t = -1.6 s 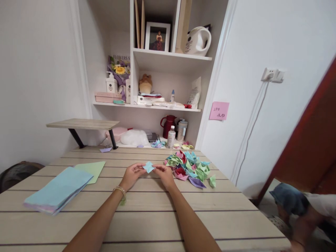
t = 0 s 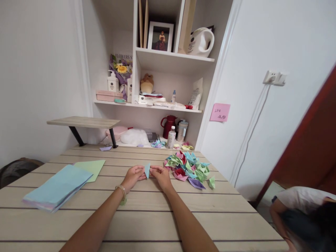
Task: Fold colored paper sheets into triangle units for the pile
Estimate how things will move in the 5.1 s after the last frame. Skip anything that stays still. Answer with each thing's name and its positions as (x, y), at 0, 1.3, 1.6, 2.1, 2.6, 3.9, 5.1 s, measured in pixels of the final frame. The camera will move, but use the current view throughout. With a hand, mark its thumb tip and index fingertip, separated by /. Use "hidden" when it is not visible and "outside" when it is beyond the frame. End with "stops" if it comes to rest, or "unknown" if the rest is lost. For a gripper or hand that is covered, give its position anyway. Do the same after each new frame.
small light blue folded paper: (148, 170) (150, 170) (149, 170) (149, 168) (149, 170) (143, 176) (148, 171)
right hand: (151, 171)/(150, 167) (151, 175)/(151, 171) (153, 171)/(152, 168) (149, 173)/(152, 167) (149, 173)/(150, 170) (148, 177)/(145, 177) (151, 174)/(151, 173)

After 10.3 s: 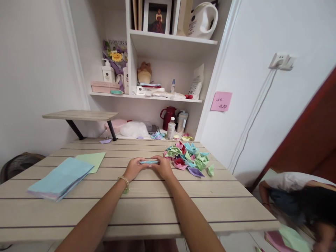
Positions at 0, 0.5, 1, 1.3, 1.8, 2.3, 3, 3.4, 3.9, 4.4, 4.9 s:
small light blue folded paper: (149, 162) (148, 159) (158, 147) (188, 142) (188, 147) hidden hidden hidden hidden hidden hidden
light blue paper sheet: (62, 176) (62, 176) (62, 176) (62, 176) (62, 176) (62, 176) (58, 177) (58, 178) (78, 183) (146, 159) (144, 153)
left hand: (149, 165)/(148, 163) (144, 158)/(146, 155) (139, 154)/(138, 148) (142, 156)/(142, 152) (144, 159)/(145, 155) (142, 159)/(144, 157) (140, 158)/(142, 158) (141, 159)/(143, 158) (145, 163)/(147, 159) (143, 164)/(138, 149) (138, 155)/(138, 155)
right hand: (151, 166)/(151, 161) (155, 161)/(153, 159) (165, 152)/(164, 151) (191, 149)/(191, 148) (190, 150)/(194, 146) (105, 182)/(99, 179) (72, 185)/(72, 185) (79, 180)/(82, 183) (100, 173)/(89, 170) (159, 161)/(156, 157) (152, 158)/(152, 157)

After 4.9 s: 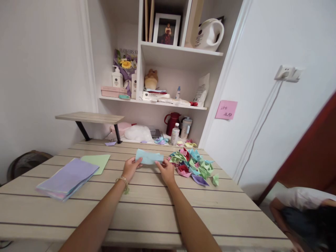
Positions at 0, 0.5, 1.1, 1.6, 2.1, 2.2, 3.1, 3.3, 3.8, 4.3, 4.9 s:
left hand: (143, 159)/(143, 159) (146, 162)/(144, 156) (145, 160)/(144, 157) (149, 165)/(148, 160) (149, 164)/(144, 156) (148, 163)/(147, 161) (144, 160)/(145, 157) (146, 162)/(144, 153) (148, 165)/(146, 154) (146, 162)/(145, 159) (146, 162)/(144, 162)
right hand: (157, 163)/(157, 162) (160, 162)/(161, 159) (152, 172)/(150, 159) (157, 163)/(158, 159) (153, 167)/(155, 159) (154, 167)/(154, 159) (156, 164)/(163, 153) (153, 169)/(162, 151) (155, 167)/(154, 157) (154, 165)/(154, 164) (154, 166)/(155, 163)

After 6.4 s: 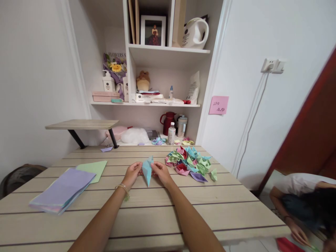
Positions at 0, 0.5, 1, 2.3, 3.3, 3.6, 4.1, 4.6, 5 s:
right hand: (152, 165)/(150, 167) (153, 164)/(150, 165) (154, 168)/(153, 164) (149, 171)/(149, 169) (152, 172)/(149, 167) (152, 172)/(150, 165) (153, 171)/(152, 164) (155, 165)/(154, 163) (154, 166)/(152, 164)

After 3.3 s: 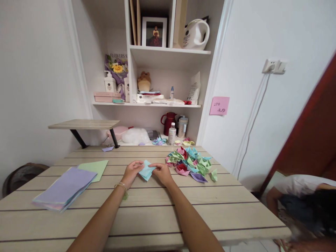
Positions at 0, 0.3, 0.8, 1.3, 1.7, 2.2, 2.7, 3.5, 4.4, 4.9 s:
right hand: (152, 171)/(149, 167) (152, 171)/(151, 165) (153, 171)/(152, 164) (155, 165)/(154, 163) (154, 166)/(152, 164) (153, 169)/(151, 164) stops

